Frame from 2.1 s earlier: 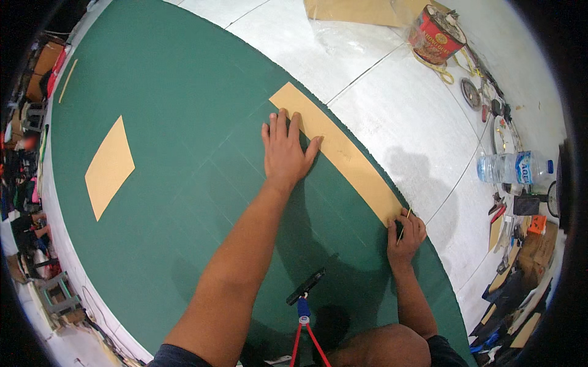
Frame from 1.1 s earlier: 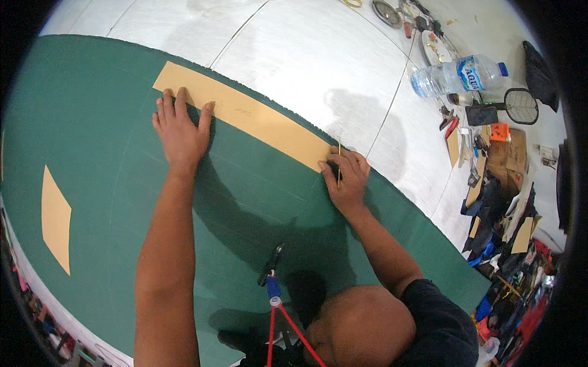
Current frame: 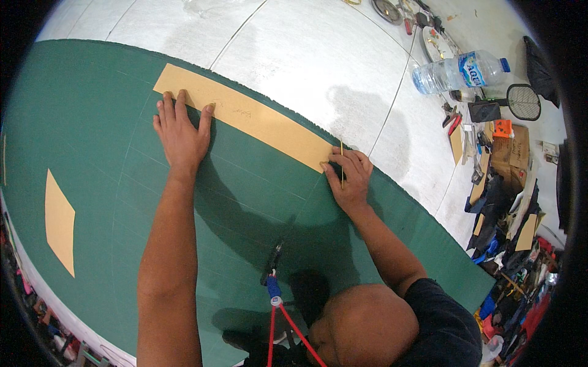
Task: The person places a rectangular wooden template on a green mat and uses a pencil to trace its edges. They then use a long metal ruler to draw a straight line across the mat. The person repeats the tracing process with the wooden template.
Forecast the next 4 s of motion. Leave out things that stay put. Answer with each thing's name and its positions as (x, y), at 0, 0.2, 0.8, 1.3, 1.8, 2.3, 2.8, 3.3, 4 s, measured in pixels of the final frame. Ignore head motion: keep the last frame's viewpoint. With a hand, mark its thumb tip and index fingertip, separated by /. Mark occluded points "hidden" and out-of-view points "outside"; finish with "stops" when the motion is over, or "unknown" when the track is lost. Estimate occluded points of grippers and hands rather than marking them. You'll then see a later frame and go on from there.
thin yellow pencil: (343, 163) (343, 161) (347, 160) (346, 161) (358, 137) (180, 58) (165, 67) (178, 48) (179, 62)
left hand: (208, 108)/(180, 92) (211, 107)/(182, 91) (216, 107)/(186, 91) (219, 106)/(191, 88) (236, 113)/(195, 81) (237, 114)/(201, 76) (238, 119)/(204, 69) (240, 116)/(197, 73) (234, 116)/(191, 76)
right hand: (325, 166)/(332, 158) (326, 166)/(333, 158) (332, 166)/(338, 157) (333, 165)/(338, 156) (341, 138)/(349, 124) (172, 60)/(175, 59) (158, 76)/(163, 73) (173, 55)/(178, 54) (179, 65)/(181, 62)

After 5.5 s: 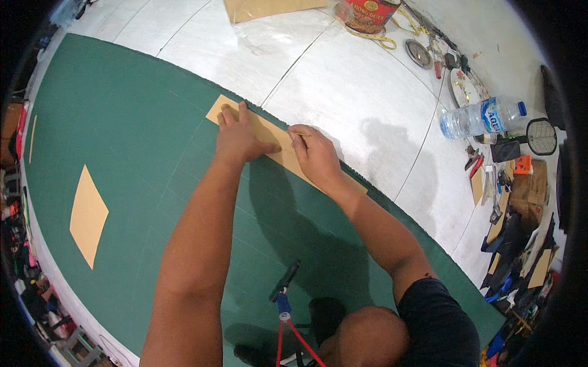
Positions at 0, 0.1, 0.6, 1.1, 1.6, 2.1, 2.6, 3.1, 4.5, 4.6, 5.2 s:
long tan rectangular template: (286, 144) (285, 145) (287, 149) (289, 149) (287, 151) (289, 153) (290, 154) (263, 201) (201, 301) (203, 302) (197, 286)
thin yellow pencil: (300, 134) (297, 132) (340, 166) (310, 145) (353, 176) (374, 194) (377, 196) (356, 231) (211, 244) (211, 242) (215, 230)
left hand: (276, 152)/(237, 103) (275, 152)/(238, 103) (275, 151)/(239, 103) (276, 150)/(237, 103) (273, 148)/(237, 102) (271, 148)/(237, 101) (271, 148)/(237, 101) (240, 202)/(204, 167) outside outside (263, 362)/(250, 362)
right hand: (293, 135)/(292, 130) (292, 133)/(291, 128) (337, 168)/(336, 162) (307, 144)/(306, 140) (347, 178)/(346, 171) (364, 193)/(365, 188) (372, 194)/(372, 193) (351, 237)/(346, 231) (240, 259)/(212, 255) (240, 258)/(221, 254) (239, 253)/(222, 241)

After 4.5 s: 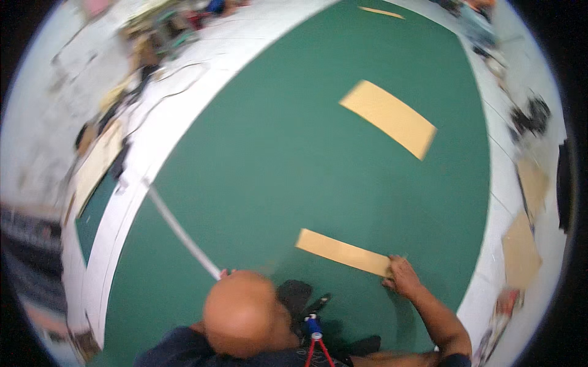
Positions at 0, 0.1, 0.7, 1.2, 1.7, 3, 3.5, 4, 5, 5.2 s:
long tan rectangular template: (347, 254) (346, 256) (359, 249) (380, 241) (386, 237) (342, 230) stops
thin yellow pencil: (398, 260) (399, 260) (403, 260) (425, 261) (435, 254) (269, 341) (281, 366) hidden hidden hidden
long metal ruler: (200, 255) (212, 260) (208, 270) (207, 263) (195, 249) (220, 268) (227, 272) (227, 266) stops
second tan template strip: hidden hidden hidden hidden hidden (251, 355) (262, 359) outside stops
left hand: (293, 327)/(283, 315) (286, 351)/(285, 335) (242, 306)/(234, 290) (191, 245)/(177, 239) (197, 244)/(183, 238) (205, 238)/(190, 232) (206, 235)/(192, 228) (204, 231)/(189, 224) (154, 259)/(152, 253) (132, 252)/(131, 243)
right hand: (385, 282)/(388, 261) (384, 282)/(387, 267) (385, 279)/(392, 264) (416, 269)/(421, 263) (423, 266)/(430, 257) (244, 334)/(259, 336) (268, 363)/(272, 363) unknown

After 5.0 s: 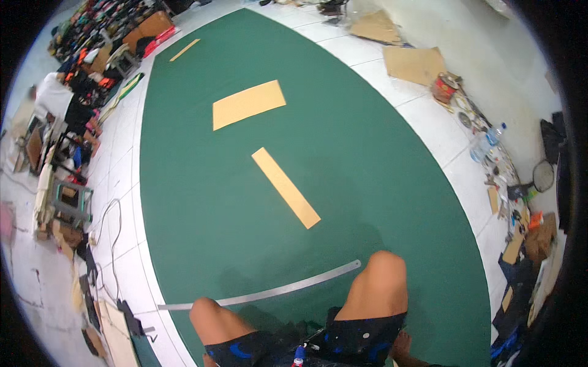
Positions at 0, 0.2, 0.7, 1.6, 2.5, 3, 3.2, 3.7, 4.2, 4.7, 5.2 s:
thin yellow pencil: hidden hidden hidden (368, 224) (336, 231) (345, 229) (344, 229) (344, 230) (342, 231) (337, 235) (336, 237)
long metal ruler: (263, 295) (263, 295) (268, 289) (283, 274) (271, 254) (254, 264) (251, 264) (249, 265) (256, 266) (272, 263) (258, 260)
left hand: (220, 345)/(214, 345) (201, 356)/(193, 353) (173, 358)/(165, 354) (206, 309)/(188, 312) (190, 290)/(176, 293) (188, 290)/(175, 294) (184, 290)/(172, 293) (181, 291)/(170, 294) (182, 293)/(172, 295) (182, 296)/(166, 297) unknown
right hand: (381, 332)/(385, 329) (375, 303)/(377, 297) (344, 275)/(341, 266) (354, 227)/(361, 221) (322, 232)/(331, 220) (332, 229)/(338, 219) (331, 229)/(337, 220) (332, 228)/(339, 221) (333, 230)/(339, 224) (325, 234)/(331, 226) (325, 234)/(332, 226)

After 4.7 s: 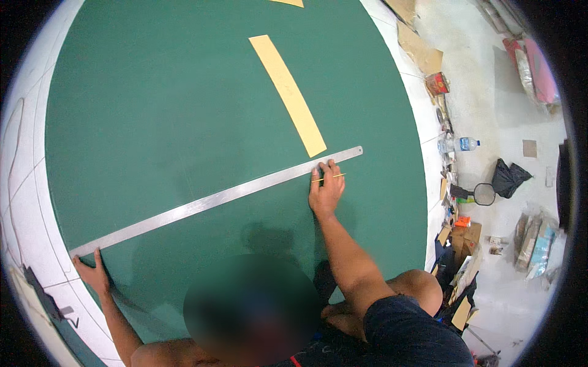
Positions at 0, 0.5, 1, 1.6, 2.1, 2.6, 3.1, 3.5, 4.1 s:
thin yellow pencil: (329, 177) (328, 179) (327, 176) (337, 174) (197, 209) (78, 238) (139, 216) (220, 190) (356, 146)
long metal ruler: (219, 198) (220, 198) (219, 197) (206, 200) (193, 202) (187, 204) (181, 206) (202, 202) (214, 193)
right hand: (315, 172)/(323, 164) (314, 173)/(323, 164) (315, 172)/(323, 162) (325, 168)/(332, 160) (121, 194)/(125, 190) (74, 243)/(75, 239) (88, 243)/(89, 238) (209, 193)/(211, 190) (354, 141)/(352, 143)

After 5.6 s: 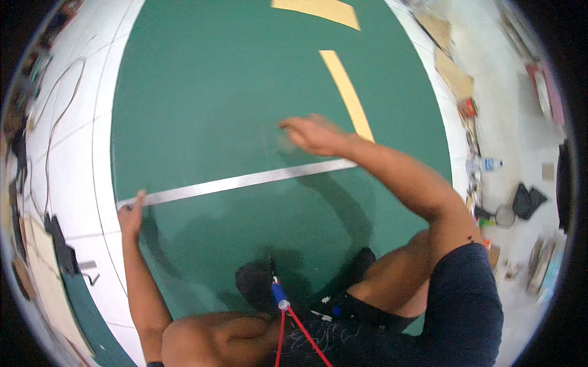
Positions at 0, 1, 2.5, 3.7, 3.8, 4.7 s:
thin yellow pencil: hidden (406, 145) (423, 151) (421, 154) (422, 155) (422, 160)
long metal ruler: (248, 180) (319, 173) stops
left hand: (140, 195)/(125, 204) (325, 353)/(326, 335) (327, 347)/(331, 331) (328, 345)/(335, 331) (329, 347)/(336, 333) (367, 348)/(379, 336)
right hand: (286, 134)/(283, 128) (406, 150)/(404, 152) (422, 165)/(419, 164) stops

